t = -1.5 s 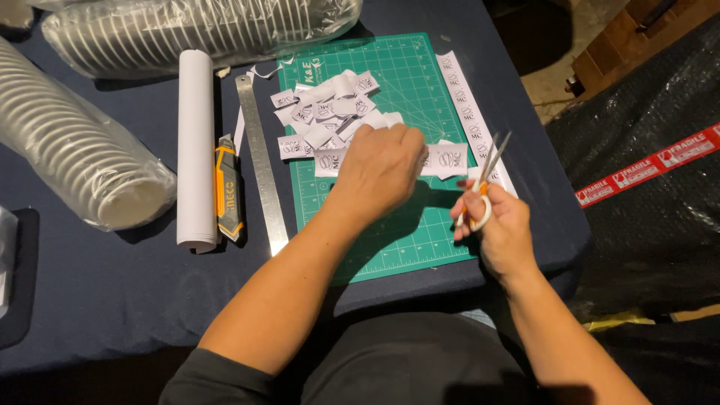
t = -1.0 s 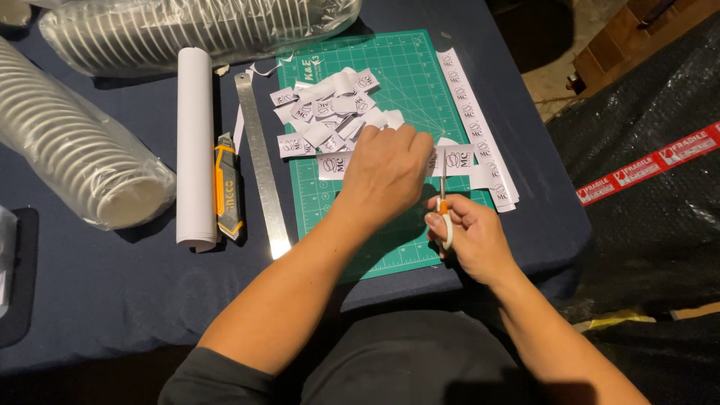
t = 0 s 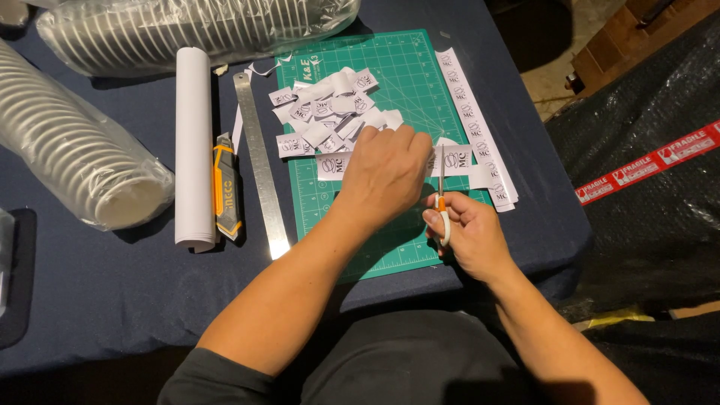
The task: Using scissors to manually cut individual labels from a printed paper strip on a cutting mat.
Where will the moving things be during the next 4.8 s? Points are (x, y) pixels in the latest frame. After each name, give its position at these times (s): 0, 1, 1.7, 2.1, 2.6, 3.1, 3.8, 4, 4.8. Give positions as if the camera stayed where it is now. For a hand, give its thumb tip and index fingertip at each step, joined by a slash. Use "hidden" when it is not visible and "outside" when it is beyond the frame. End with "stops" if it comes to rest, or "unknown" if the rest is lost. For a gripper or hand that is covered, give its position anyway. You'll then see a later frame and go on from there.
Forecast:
orange and white scissors: (441, 199) (439, 200) (480, 167) (474, 190) (444, 202) (445, 201) (442, 202) (442, 202) (493, 166)
short printed label strip: (395, 163) (392, 163) (393, 173) (412, 157) (425, 164) (426, 164) (425, 164) (426, 164) (434, 168)
left hand: (419, 151)/(416, 156) (418, 149)/(414, 155) (429, 164)/(424, 165) (412, 147)/(410, 150) (419, 153)/(417, 157) (419, 152)/(417, 157) (419, 153)/(416, 157) (419, 153)/(416, 156) (427, 160)/(424, 159)
right hand: (426, 214)/(425, 206) (423, 214)/(425, 206) (449, 175)/(459, 162) (463, 200)/(452, 195) (429, 216)/(426, 210) (428, 215)/(426, 209) (426, 218)/(426, 209) (425, 217)/(427, 209) (463, 171)/(475, 158)

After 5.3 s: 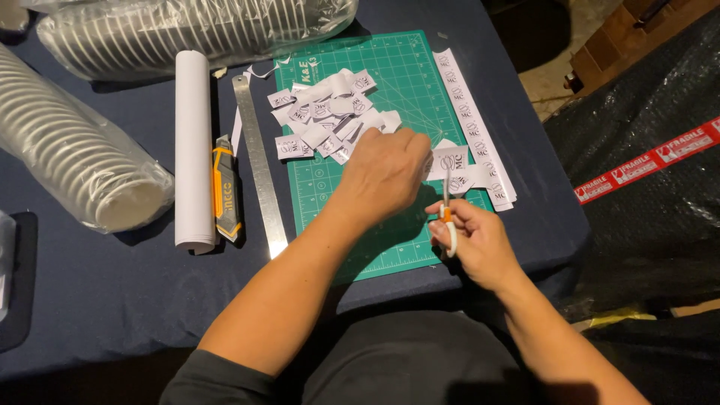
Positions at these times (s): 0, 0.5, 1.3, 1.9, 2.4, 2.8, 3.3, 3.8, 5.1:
orange and white scissors: (446, 208) (441, 205) (439, 205) (439, 205) (474, 176) (489, 171) (441, 204) stops
short printed label strip: (434, 164) (437, 167) (436, 165) (432, 165) (439, 180) (439, 158) stops
left hand: (419, 155)/(417, 157) (423, 157)/(420, 159) (420, 156)/(418, 159) (419, 155)/(418, 160) (433, 170)/(427, 169) (427, 151)/(422, 154) stops
right hand: (433, 226)/(430, 213) (426, 219)/(424, 213) (424, 221)/(423, 211) (421, 220)/(423, 213) (445, 185)/(451, 171) (464, 181)/(466, 170) (426, 220)/(424, 207) stops

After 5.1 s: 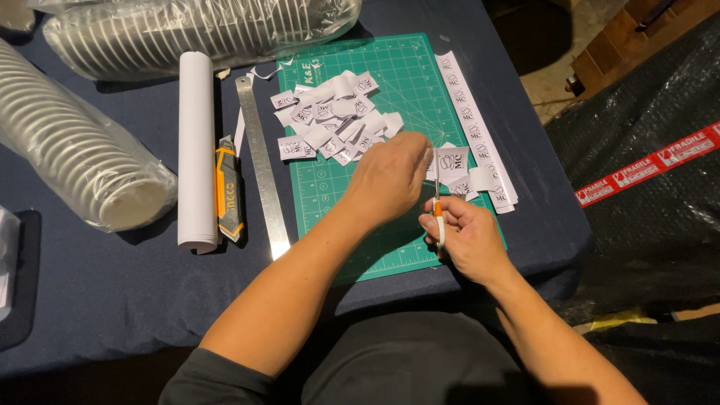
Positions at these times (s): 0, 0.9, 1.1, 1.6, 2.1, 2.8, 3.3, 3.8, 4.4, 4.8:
orange and white scissors: (438, 205) (452, 208) (534, 182) (561, 184) (557, 183) (565, 187) (593, 192) (567, 183) (571, 185) (556, 190)
short printed label strip: (441, 163) (420, 160) (413, 164) (397, 172) hidden hidden hidden hidden hidden hidden
left hand: (427, 151)/(422, 159) (415, 148)/(414, 159) (408, 150)/(405, 152) (471, 189)/(464, 184) (409, 155)/(404, 154) (381, 127)/(376, 125) (507, 208)/(493, 171) (509, 196)/(493, 187) (513, 198)/(500, 191) (516, 186)/(503, 189)
right hand: (422, 219)/(423, 209) (435, 215)/(434, 210) (513, 190)/(510, 182) (540, 184)/(537, 179) (534, 184)/(533, 179) (536, 185)/(560, 172) (566, 186)/(575, 177) (535, 180)/(548, 170) (541, 182)/(553, 173) (515, 190)/(537, 174)

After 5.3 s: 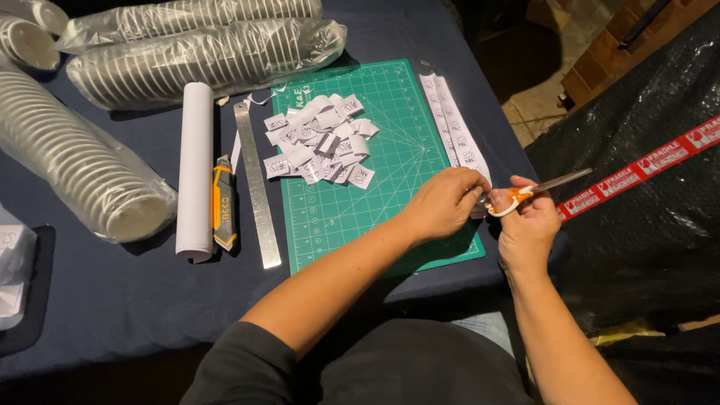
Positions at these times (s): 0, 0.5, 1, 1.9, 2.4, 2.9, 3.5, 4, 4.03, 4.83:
orange and white scissors: (529, 192) (531, 192) (572, 202) (485, 184) (466, 217) (478, 186) (445, 214) (430, 212) stops
long printed label strip: (465, 141) (480, 140) (549, 106) (369, 180) (364, 171) (344, 177) (346, 168) (359, 178) stops
left hand: (481, 190)/(487, 189) (481, 189)/(493, 184) (503, 198)/(522, 192) (448, 193)/(437, 189) (448, 199)/(442, 190) (425, 181)/(417, 184) (385, 155)/(380, 161) (400, 164)/(393, 169) stops
right hand: (493, 190)/(515, 179) (491, 189)/(514, 179) (520, 194)/(547, 182) (458, 200)/(464, 177) (434, 229)/(440, 194) (449, 195)/(464, 175) (437, 225)/(428, 226) (417, 227)/(413, 217) stops

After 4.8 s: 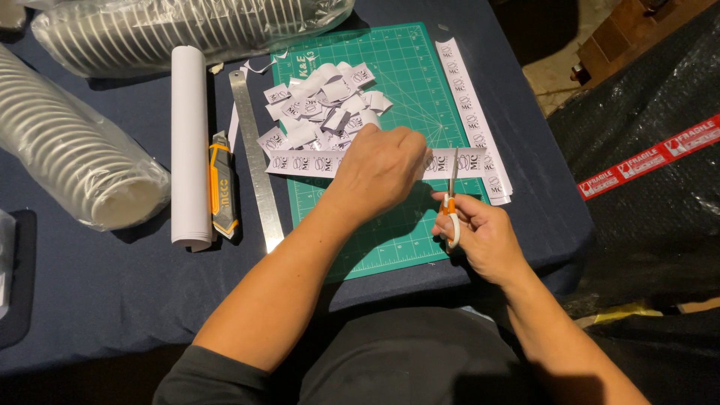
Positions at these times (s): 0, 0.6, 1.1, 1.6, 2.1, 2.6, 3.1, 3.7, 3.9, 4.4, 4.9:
orange and white scissors: (451, 201) (448, 200) (448, 200) (469, 190) (496, 162) (449, 202) (448, 201) (447, 202) (447, 202) (483, 175) (489, 184)
long printed label strip: (376, 163) (375, 163) (374, 162) (360, 166) (374, 161) (384, 165) (384, 165) (383, 165) (383, 165) (370, 172) (388, 164)
right hand: (438, 217)/(433, 203) (436, 219)/(432, 196) (434, 217)/(431, 201) (449, 203)/(447, 191) (473, 171)/(478, 155) (435, 219)/(429, 204) (433, 217)/(428, 203) (431, 219)/(430, 207) (431, 219)/(430, 208) (455, 181)/(458, 170) (475, 192)/(466, 186)

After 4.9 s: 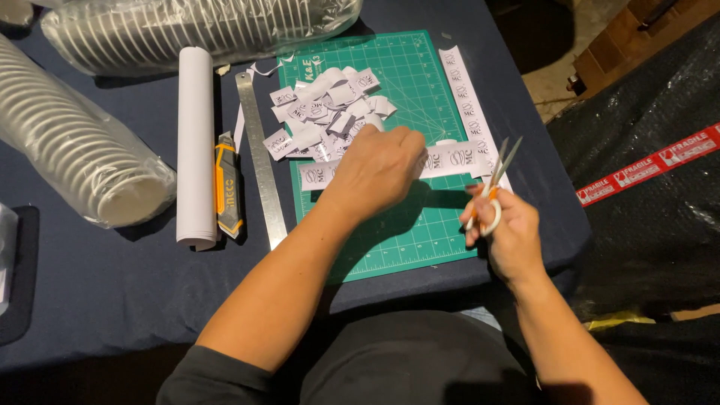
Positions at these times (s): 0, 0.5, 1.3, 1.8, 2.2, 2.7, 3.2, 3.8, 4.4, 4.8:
orange and white scissors: (492, 189) (453, 210) (452, 210) (451, 209) (451, 209) (474, 192) (494, 183) (453, 212) stops
long printed label strip: (393, 168) (398, 171) (398, 172) (400, 172) (399, 172) (385, 176) (407, 168) (413, 173) stops
left hand: (420, 155)/(411, 155) (424, 158)/(418, 160) (426, 159)/(419, 164) (426, 159)/(419, 165) (425, 157)/(418, 165) (432, 168)/(422, 168) (422, 160)/(416, 158) (429, 162)/(422, 163) stops
right hand: (478, 197)/(469, 191) (438, 224)/(432, 214) (435, 224)/(431, 215) (436, 224)/(432, 215) (435, 225)/(433, 217) (454, 202)/(454, 194) (476, 190)/(473, 185) (437, 226)/(432, 216) stops

